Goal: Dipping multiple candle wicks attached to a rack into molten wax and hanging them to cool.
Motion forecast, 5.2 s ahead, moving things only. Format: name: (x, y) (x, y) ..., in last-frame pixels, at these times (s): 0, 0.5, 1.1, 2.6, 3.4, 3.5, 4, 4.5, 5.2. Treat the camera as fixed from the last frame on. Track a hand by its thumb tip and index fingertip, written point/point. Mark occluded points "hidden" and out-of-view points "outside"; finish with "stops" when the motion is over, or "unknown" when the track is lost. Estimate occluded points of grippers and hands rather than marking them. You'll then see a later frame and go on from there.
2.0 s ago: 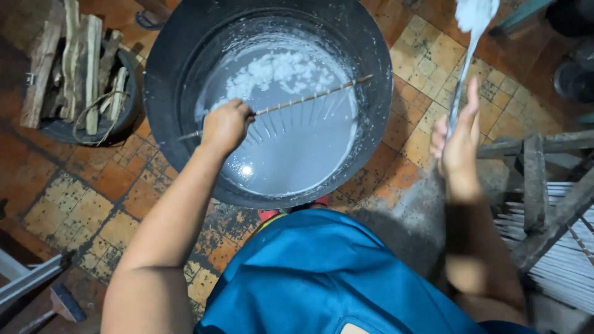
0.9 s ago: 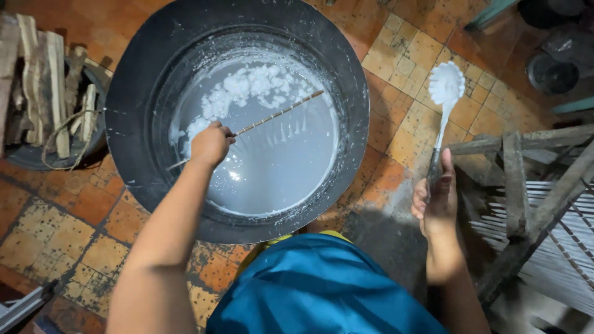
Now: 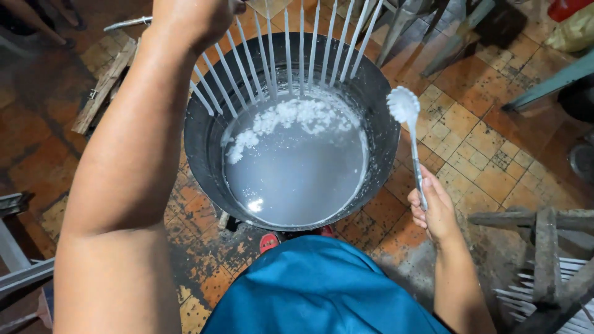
wax-coated pasta ladle: (413, 147) (402, 145) (404, 85) (333, 130) (320, 147) (335, 149) (281, 185) (320, 192) (331, 198)
wooden rod with many thin candles: (267, 41) (249, 4) (252, 36) (259, 73) (250, 73) (250, 72) (265, 84) (290, 98) (295, 159)
right hand: (425, 180)/(419, 164) (413, 179)/(411, 162) (414, 114)/(417, 95) (353, 138)/(343, 138) (350, 150)/(332, 152) (357, 153)/(351, 159) (304, 189)/(296, 191) (346, 206)/(338, 203) (362, 225)/(354, 222)

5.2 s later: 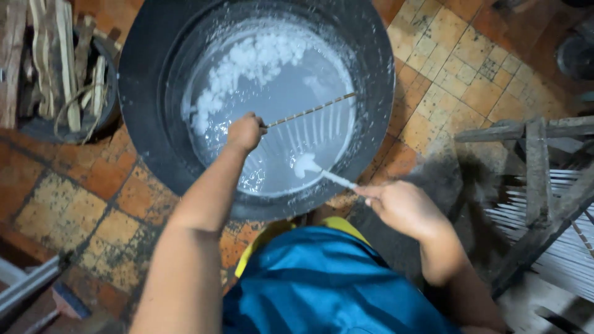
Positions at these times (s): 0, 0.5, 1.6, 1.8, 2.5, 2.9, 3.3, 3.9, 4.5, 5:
wax-coated pasta ladle: (329, 175) (343, 167) outside outside outside outside outside outside (464, 32) (432, 58)
wooden rod with many thin candles: (277, 122) (272, 116) outside outside outside outside outside (223, 6) (269, 84) (280, 113)
left hand: (264, 130)/(263, 130) (261, 122)/(260, 122) outside outside outside outside outside (178, 44)/(170, 28) (244, 101)/(238, 97) (264, 120)/(264, 118)
right hand: (368, 203)/(358, 197) (385, 198)/(371, 186) outside outside outside outside outside outside (437, 102)/(448, 64) (405, 126)/(409, 99)

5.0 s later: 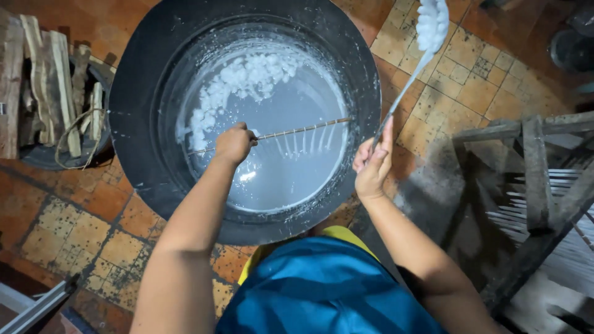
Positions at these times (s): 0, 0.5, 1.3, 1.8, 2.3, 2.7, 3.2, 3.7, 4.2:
wax-coated pasta ladle: (410, 82) (413, 83) (397, 109) (388, 127) (387, 122) (457, 188) outside outside outside
wooden rod with many thin candles: (269, 136) (268, 131) outside outside outside outside (261, 28) outside outside
left hand: (254, 144)/(254, 142) (260, 138)/(258, 136) outside outside unknown
right hand: (388, 150)/(392, 121) (385, 153)/(394, 123) (360, 171)/(374, 143) (346, 180)/(367, 155) (349, 172)/(368, 152) (399, 243)/(423, 223) outside outside outside

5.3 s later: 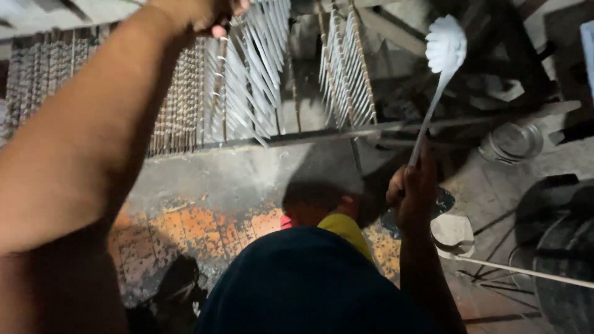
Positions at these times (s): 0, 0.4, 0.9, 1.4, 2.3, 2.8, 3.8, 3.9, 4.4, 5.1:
wax-coated pasta ladle: (432, 104) (465, 54) (485, 7) (467, 18) (468, 18) (469, 18) outside outside (162, 132) outside
wooden rod with many thin candles: (227, 32) (279, 14) (307, 13) (312, 56) (306, 65) (309, 58) (297, 53) (297, 53) hidden hidden
wooden rod with five wicks: (294, 85) (294, 85) (294, 85) (294, 85) (294, 85) (294, 85) outside (164, 3) outside outside
left hand: (235, 9)/(237, 20) outside/(285, 0) (301, 12)/(301, 14) (318, 67)/(310, 71) (313, 81)/(305, 85) (322, 78)/(306, 84) (232, 97)/(221, 98) (180, 133)/(166, 138) outside outside
right hand: (410, 168)/(422, 135) (449, 124)/(455, 98) (480, 72)/(484, 48) (474, 73)/(472, 53) (469, 66)/(466, 51) (476, 65)/(469, 51) (411, 41)/(410, 13) (384, 47)/(381, 19) (207, 154)/(188, 140) outside

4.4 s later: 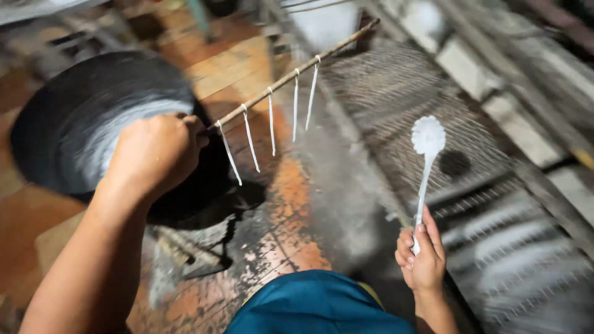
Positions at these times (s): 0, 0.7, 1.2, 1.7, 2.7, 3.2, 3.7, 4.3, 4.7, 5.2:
wax-coated pasta ladle: (424, 184) (250, 74) (166, 64) (174, 71) (198, 82) (205, 86) (181, 63) (167, 57) stops
wooden rod with five wicks: (283, 81) (40, 40) (71, 84) (132, 104) (159, 148) (155, 152) (101, 115) outside (23, 66) (71, 94)
left hand: (203, 139)/(193, 143) (29, 79)/(23, 86) (72, 123)/(62, 125) (99, 150)/(101, 153) (135, 179)/(143, 180) (140, 181)/(146, 183) (81, 155)/(85, 158) outside (22, 91)/(18, 99) (73, 118)/(72, 124)
right hand: (421, 228)/(424, 206) (281, 91)/(273, 87) (197, 56)/(188, 59) (200, 55)/(191, 62) (224, 63)/(212, 69) (232, 65)/(221, 72) (211, 46)/(201, 52) (189, 39)/(183, 49) stops

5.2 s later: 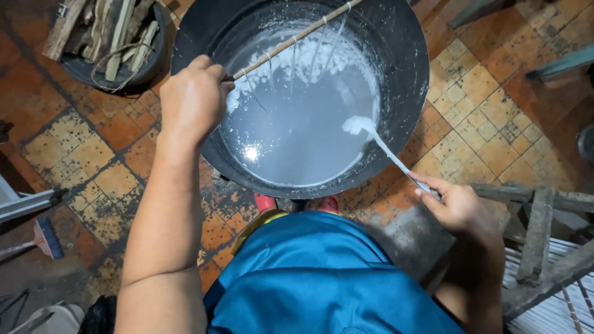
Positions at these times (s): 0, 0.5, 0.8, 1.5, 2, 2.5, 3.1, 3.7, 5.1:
wax-coated pasta ladle: (389, 153) (357, 136) (316, 147) (365, 112) (408, 129) (403, 134) (409, 134) (407, 131) (402, 124)
wooden rod with five wicks: (288, 43) (278, 51) (276, 51) (259, 42) (310, 87) (306, 105) (307, 89) (274, 33) (273, 35)
left hand: (230, 83)/(225, 81) (229, 97)/(223, 95) (225, 104)/(221, 103) (218, 75)/(212, 74) (243, 105)/(238, 104) (254, 109)/(254, 112) (247, 105)/(249, 105) (226, 80)/(217, 84) (219, 95)/(215, 94)
right hand: (421, 192)/(412, 174) (380, 150)/(383, 150) (333, 148)/(332, 147) (388, 147)/(384, 135) (423, 191)/(426, 172) (415, 195)/(416, 176) (417, 195)/(423, 182) (412, 191)/(419, 170) (401, 183)/(413, 159)

